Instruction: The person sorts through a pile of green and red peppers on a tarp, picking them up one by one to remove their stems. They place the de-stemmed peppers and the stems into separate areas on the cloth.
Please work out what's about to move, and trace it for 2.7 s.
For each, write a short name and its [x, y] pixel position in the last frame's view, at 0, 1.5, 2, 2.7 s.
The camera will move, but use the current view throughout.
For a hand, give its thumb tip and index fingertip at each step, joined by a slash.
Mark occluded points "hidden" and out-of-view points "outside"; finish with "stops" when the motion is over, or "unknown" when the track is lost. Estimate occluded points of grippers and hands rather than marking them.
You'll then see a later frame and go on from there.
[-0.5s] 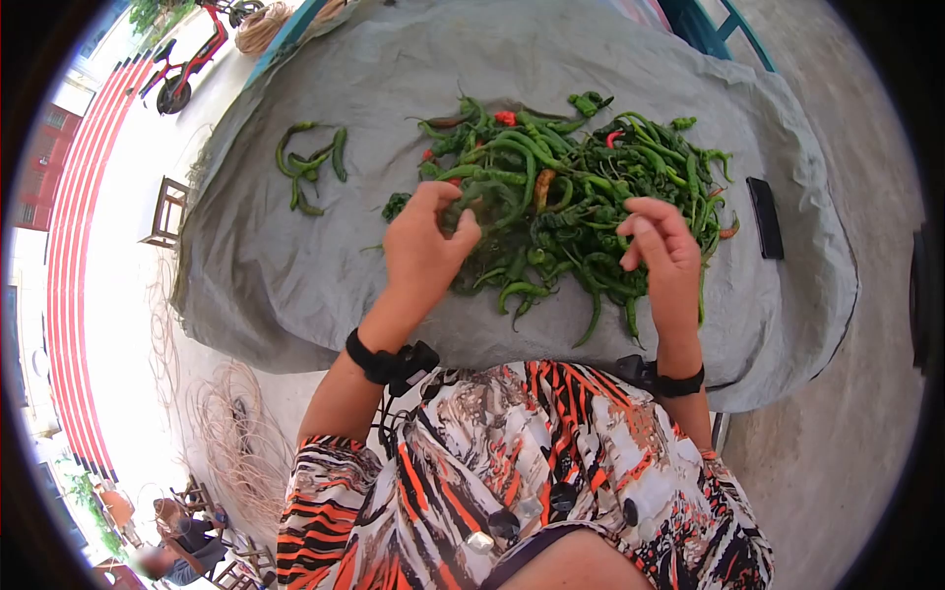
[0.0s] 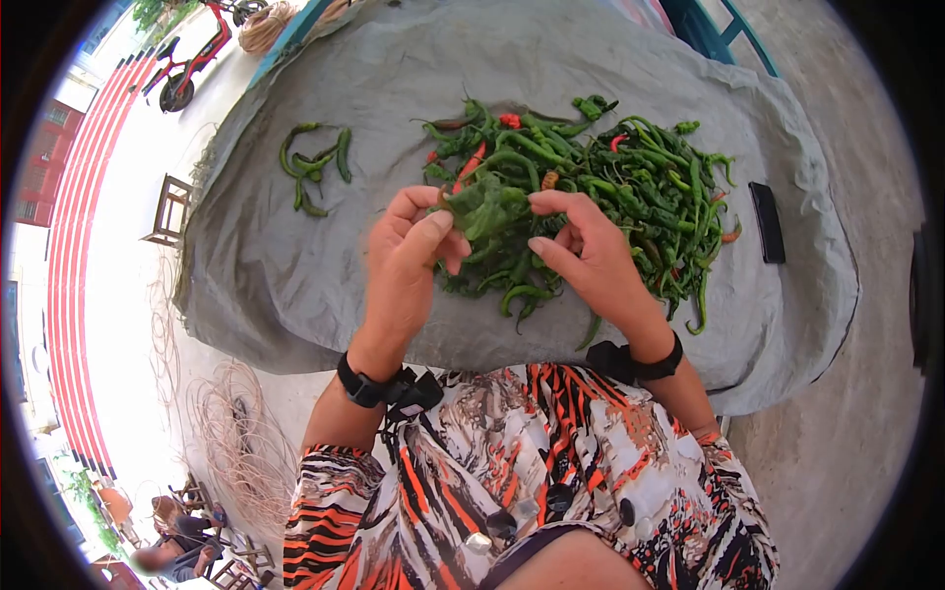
leafy pepper sprig: [489, 211] [564, 227] hidden hidden
left hand: [439, 213]/[447, 198] [513, 218]/[522, 221] [519, 205]/[515, 170] [567, 246]/[553, 221]
right hand: [540, 247]/[538, 202] [611, 232]/[599, 227] [636, 224]/[635, 196] [584, 242]/[576, 222]

